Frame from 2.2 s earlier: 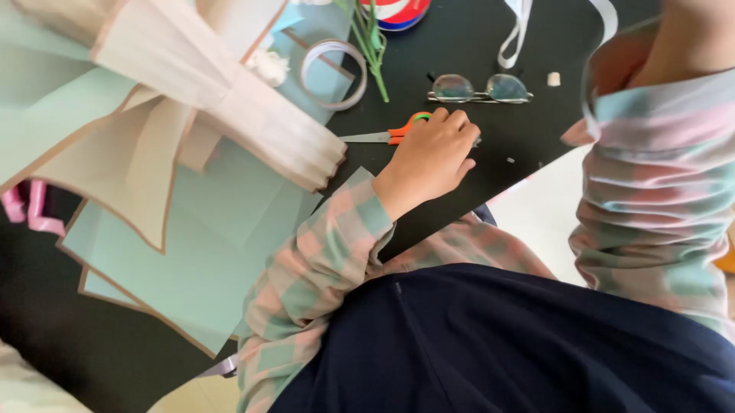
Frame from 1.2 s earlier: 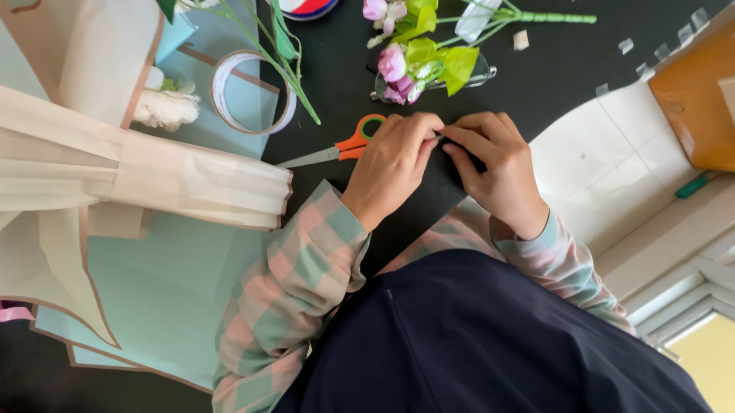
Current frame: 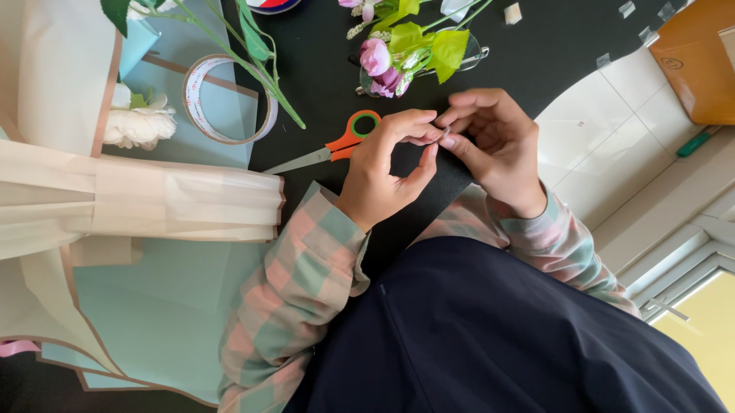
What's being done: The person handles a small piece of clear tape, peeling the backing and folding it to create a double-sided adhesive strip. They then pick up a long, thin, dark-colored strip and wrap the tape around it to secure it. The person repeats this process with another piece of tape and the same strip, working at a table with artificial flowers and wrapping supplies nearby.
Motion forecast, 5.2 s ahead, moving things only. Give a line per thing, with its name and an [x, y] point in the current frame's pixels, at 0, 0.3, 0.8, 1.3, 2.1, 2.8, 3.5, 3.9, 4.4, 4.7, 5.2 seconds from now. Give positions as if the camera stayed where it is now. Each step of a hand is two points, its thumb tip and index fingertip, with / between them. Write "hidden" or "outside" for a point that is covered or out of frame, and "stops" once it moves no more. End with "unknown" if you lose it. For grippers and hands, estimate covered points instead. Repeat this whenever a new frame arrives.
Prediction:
tiny scrap of clear tape: [444, 132] [441, 137] [437, 139] [430, 140] [474, 135] [469, 132] [450, 119] [455, 121] [469, 122] [466, 130] [457, 131]
left hand: [435, 141]/[434, 118] [434, 141]/[430, 115] [433, 143]/[419, 109] [429, 138]/[416, 111] [467, 137]/[469, 132] [466, 136]/[466, 124] [443, 125]/[445, 77] [451, 125]/[444, 74] [461, 127]/[462, 87] [460, 127]/[468, 115] [454, 125]/[458, 107]
right hand: [439, 138]/[453, 104] [441, 138]/[449, 134] [433, 142]/[440, 131] [424, 147]/[427, 137] [478, 123]/[467, 121] [509, 55]/[508, 50] [450, 120]/[457, 112] [447, 122]/[460, 107] [454, 127]/[464, 120] [461, 123]/[460, 132] [447, 143]/[453, 131]

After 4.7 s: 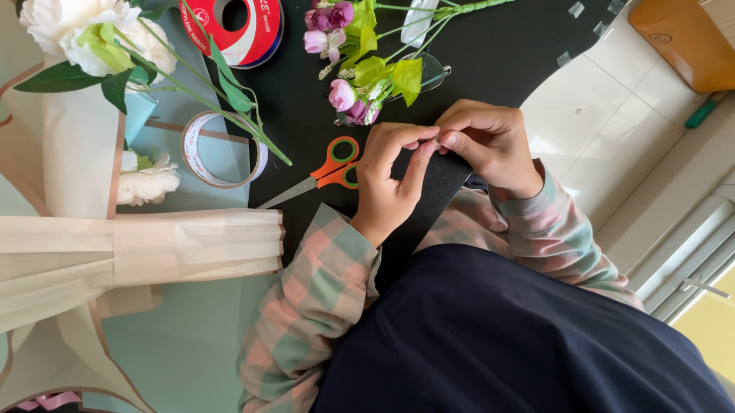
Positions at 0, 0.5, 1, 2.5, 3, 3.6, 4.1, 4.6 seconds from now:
strip of clear tape: hidden hidden hidden [514, 137] [514, 137] [514, 137] [491, 167] [437, 176]
left hand: [432, 141]/[436, 129] [427, 140]/[427, 124] [432, 143]/[426, 120] [518, 112]/[525, 96] [547, 118]/[547, 104] [572, 141]/[566, 97] [497, 155]/[501, 147] [413, 165]/[418, 162]
right hand: [434, 137]/[436, 145] [425, 156]/[429, 144] [431, 135]/[435, 137] [642, 14]/[619, 24] [646, 26]/[646, 34] [654, 94]/[648, 95] [510, 177]/[511, 165] [466, 184]/[454, 174]

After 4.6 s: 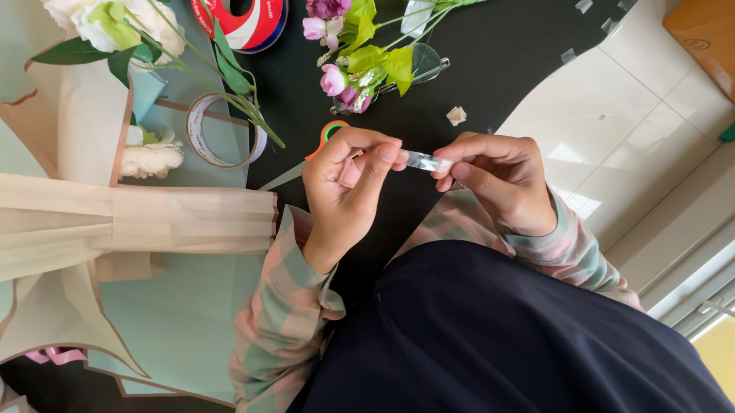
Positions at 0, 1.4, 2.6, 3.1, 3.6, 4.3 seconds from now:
strip of clear tape: [425, 162] [500, 150] [542, 97] [522, 80] stops
strip of clear tape: [567, 55] [567, 55] [567, 55] [567, 55] [584, 59] [488, 144]
left hand: [392, 145]/[398, 142] [486, 135]/[491, 124] [532, 66]/[535, 69] [517, 52]/[538, 33] [554, 75]/[557, 60] [479, 142]/[481, 145]
right hand: [450, 170]/[439, 159] [543, 183]/[528, 138] [548, 121]/[559, 105] [582, 81]/[577, 62] [578, 89]/[572, 100] [487, 150]/[480, 152]

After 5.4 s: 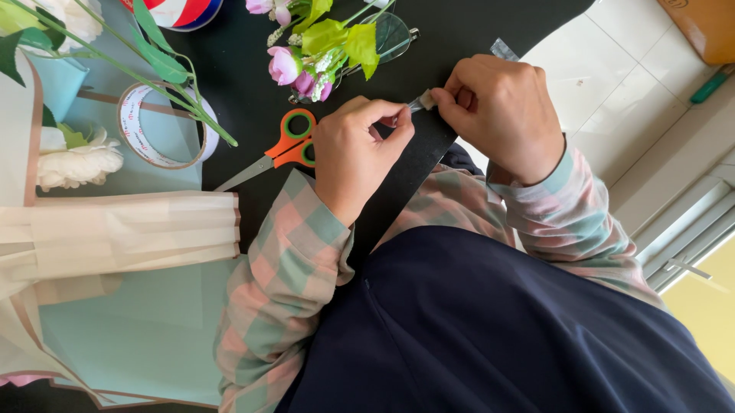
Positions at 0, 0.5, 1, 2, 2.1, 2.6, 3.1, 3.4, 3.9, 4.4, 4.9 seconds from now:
small beige wad of tape: [428, 99] [425, 97] [436, 104] [432, 167] [431, 167] [424, 165] [407, 151] [406, 149] [401, 136] [414, 146] [410, 151]
left hand: [403, 110]/[403, 117] [426, 101]/[403, 105] [426, 110]/[417, 92] [416, 155]/[402, 128] [418, 153]/[402, 130] [409, 145]/[395, 134] [407, 138]/[395, 118] [408, 140]/[396, 121] [391, 131]/[376, 115] [397, 134]/[382, 110] [397, 144]/[381, 110]
right hand: [441, 91]/[455, 98] [443, 92]/[454, 103] [445, 101]/[457, 107] [439, 175]/[457, 166] [438, 174]/[457, 165] [429, 174]/[440, 167] [406, 168]/[438, 139] [403, 166]/[431, 132] [396, 147]/[415, 137] [420, 145]/[422, 141] [419, 139]/[418, 142]

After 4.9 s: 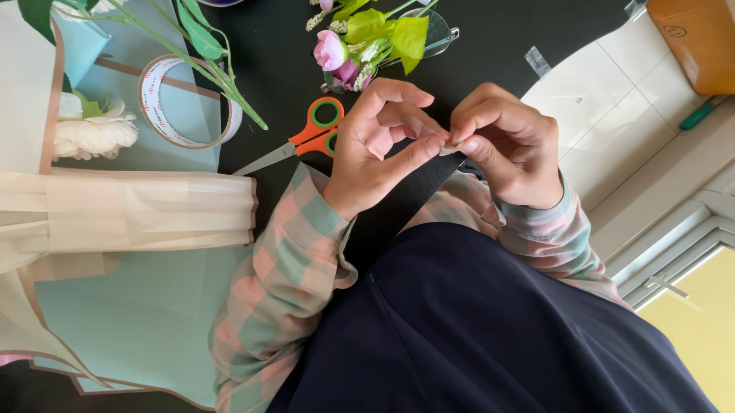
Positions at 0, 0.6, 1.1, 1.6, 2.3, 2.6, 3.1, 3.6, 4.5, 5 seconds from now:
small beige wad of tape: [449, 149] [442, 124] [449, 121] [448, 140] [455, 144] [451, 138] [451, 128] [458, 132] [460, 157] [446, 135]
left hand: [440, 140]/[427, 105] [432, 129]/[412, 102] [430, 124]/[412, 114] [440, 136]/[419, 107] [443, 143]/[429, 118] [447, 141]/[430, 110] [443, 133]/[427, 103] [446, 134]/[428, 86] [457, 161]/[453, 127] [445, 138]/[440, 123]
right hand: [459, 138]/[455, 141] [441, 145]/[447, 121] [443, 123]/[453, 120] [449, 152]/[455, 141] [456, 152]/[465, 140] [443, 145]/[457, 134] [447, 129]/[449, 128] [460, 131]/[458, 132] [459, 158]/[468, 136] [451, 130]/[448, 128]

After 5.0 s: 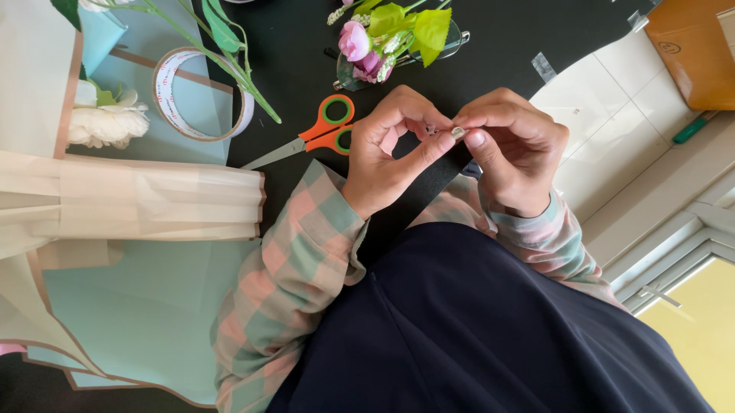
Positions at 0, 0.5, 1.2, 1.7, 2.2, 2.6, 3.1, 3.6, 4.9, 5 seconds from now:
small beige wad of tape: [457, 133] [464, 141] [458, 146] [446, 125] [459, 130] [458, 145] [453, 135] [452, 129] [456, 158] [453, 155]
left hand: [457, 136]/[453, 122] [459, 147]/[450, 136] [456, 143]/[454, 129] [444, 123]/[440, 112] [450, 129]/[451, 121] [454, 144]/[453, 127] [452, 144]/[450, 127] [452, 133]/[446, 121] [461, 171]/[460, 147] [459, 166]/[458, 143]
right hand: [462, 129]/[459, 127] [460, 148]/[465, 140] [458, 153]/[470, 132] [452, 126]/[447, 120] [457, 134]/[459, 133] [452, 148]/[456, 140] [446, 137]/[459, 131] [443, 136]/[454, 124] [463, 150]/[457, 164] [456, 150]/[454, 164]

